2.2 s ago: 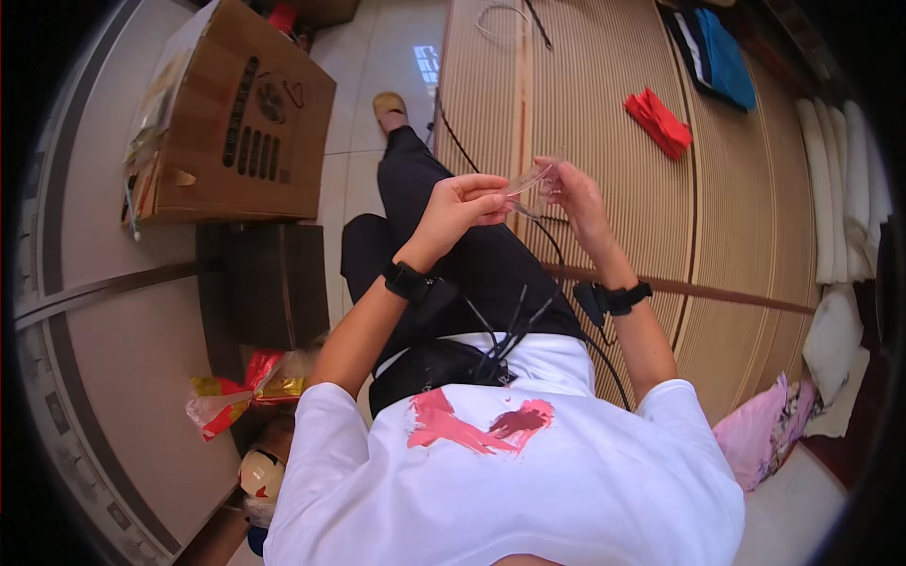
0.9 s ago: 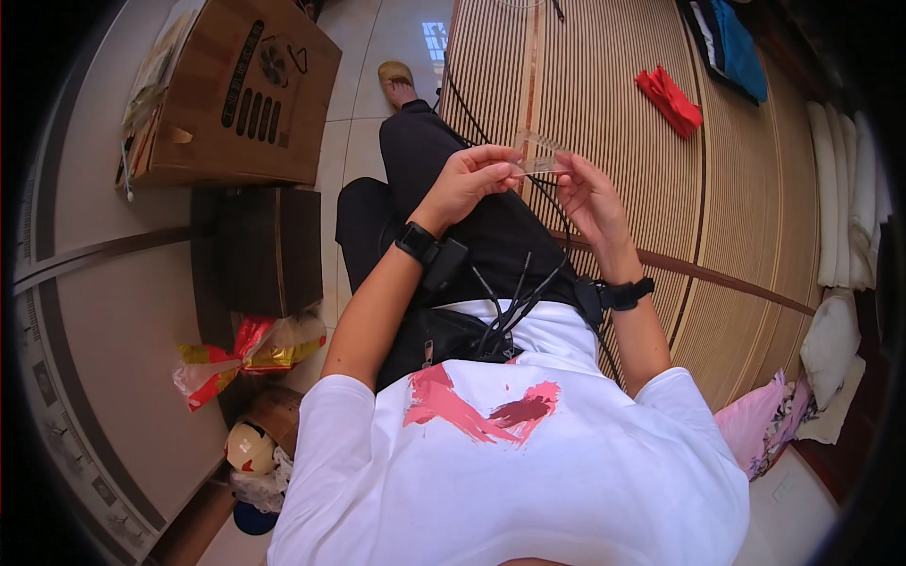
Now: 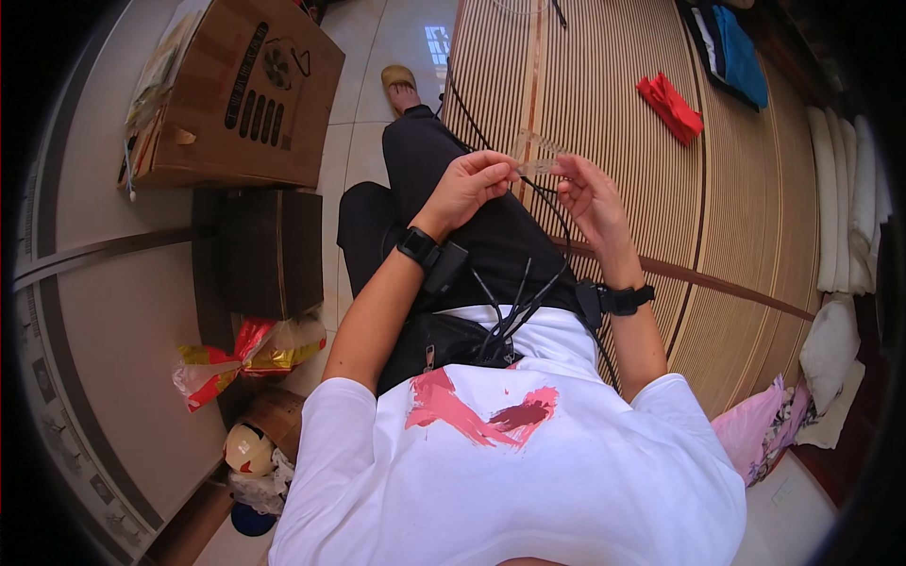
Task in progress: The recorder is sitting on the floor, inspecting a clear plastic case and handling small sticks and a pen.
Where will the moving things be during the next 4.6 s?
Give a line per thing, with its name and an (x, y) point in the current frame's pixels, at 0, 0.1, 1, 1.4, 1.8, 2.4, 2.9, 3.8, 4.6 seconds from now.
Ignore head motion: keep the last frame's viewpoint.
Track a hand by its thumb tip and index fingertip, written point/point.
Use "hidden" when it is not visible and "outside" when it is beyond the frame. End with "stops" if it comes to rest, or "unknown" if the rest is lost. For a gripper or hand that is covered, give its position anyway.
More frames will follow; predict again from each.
left hand: (500, 166)/(512, 163) (501, 165)/(512, 162) (496, 158)/(506, 158) (492, 155)/(502, 157) (491, 153)/(500, 159) (488, 154)/(499, 156) (489, 154)/(511, 151) (483, 151)/(497, 155) (484, 149)/(491, 156)

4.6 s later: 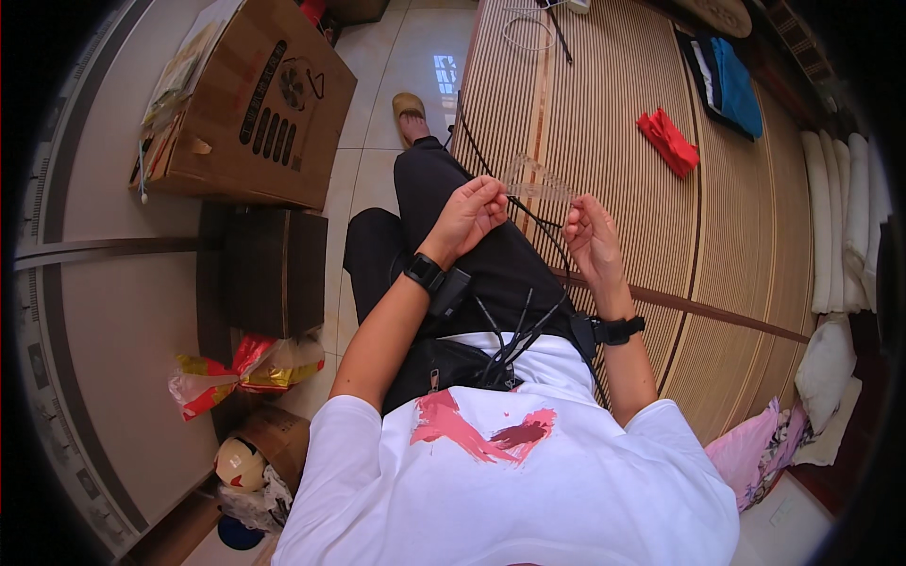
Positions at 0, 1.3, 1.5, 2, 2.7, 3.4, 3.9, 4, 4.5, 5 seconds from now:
clear plastic triangle ruler: (534, 183) (537, 181) (536, 182) (536, 181) (532, 181) (534, 183) (527, 207) (527, 206) (530, 204) (533, 188)

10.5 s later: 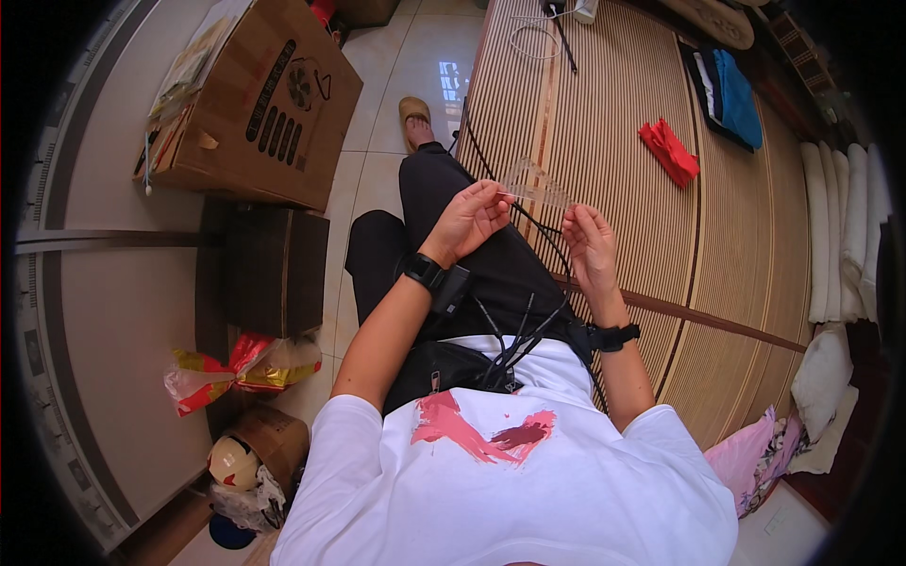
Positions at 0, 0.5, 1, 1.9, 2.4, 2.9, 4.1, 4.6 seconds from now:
clear plastic triangle ruler: (531, 185) (534, 186) (536, 185) (544, 190) stops
left hand: (489, 185)/(499, 190) (491, 186)/(497, 190) (497, 188)/(507, 174) (512, 200)/(516, 193) (519, 207)/(522, 207) (517, 205)/(519, 206) (513, 203)/(518, 203) (514, 201)/(520, 185)
right hand: (583, 211)/(575, 205) (586, 211)/(584, 200) (586, 210)/(583, 198) (589, 203)/(590, 194) (589, 203)/(597, 189) (579, 206)/(593, 181) (601, 207)/(592, 198) (601, 210)/(591, 196)

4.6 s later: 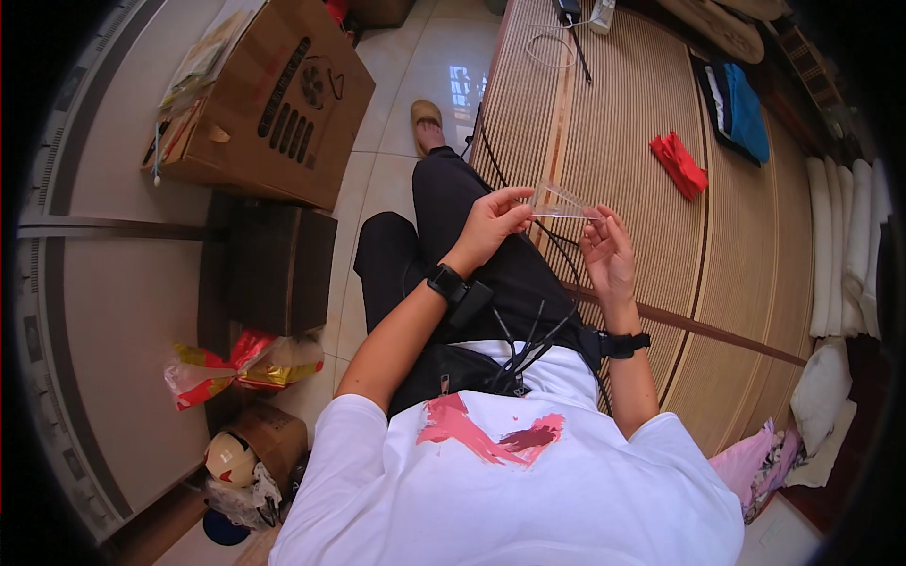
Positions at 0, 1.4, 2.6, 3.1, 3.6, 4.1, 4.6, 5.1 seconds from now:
clear plastic triangle ruler: (556, 204) (561, 218) stops
left hand: (528, 208)/(534, 193) (540, 229)/(543, 208) (541, 236)/(542, 202) (545, 246)/(547, 201) unknown
right hand: (613, 220)/(603, 206) (616, 217)/(568, 200) (607, 226)/(569, 207) (607, 223)/(572, 205) (610, 222)/(582, 214) (605, 218)/(562, 216) (605, 220)/(560, 214) (605, 220)/(569, 211)

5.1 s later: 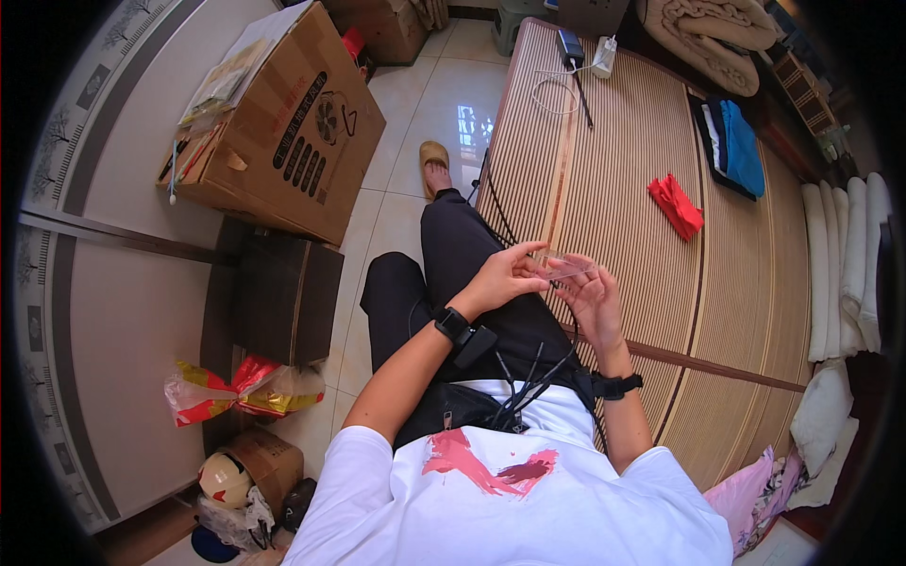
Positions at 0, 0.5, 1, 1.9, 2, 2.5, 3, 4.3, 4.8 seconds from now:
clear plastic triangle ruler: (559, 266) (559, 265) (560, 266) (558, 262) (559, 264) (559, 266) (556, 266) (553, 242) (550, 234)
left hand: (545, 285)/(545, 245) (544, 284)/(546, 245) (544, 284)/(546, 242) (541, 279)/(542, 245) (541, 280)/(543, 247) (543, 281)/(545, 250) (544, 282)/(546, 250) (528, 245)/(532, 241) (525, 235)/(530, 234)
right hand: (603, 264)/(569, 256) (604, 263)/(568, 256) (604, 265)/(568, 257) (602, 271)/(577, 258) (604, 272)/(572, 259) (602, 267)/(560, 255) (605, 269)/(564, 255) (635, 248)/(627, 236) (664, 356)/(665, 364)

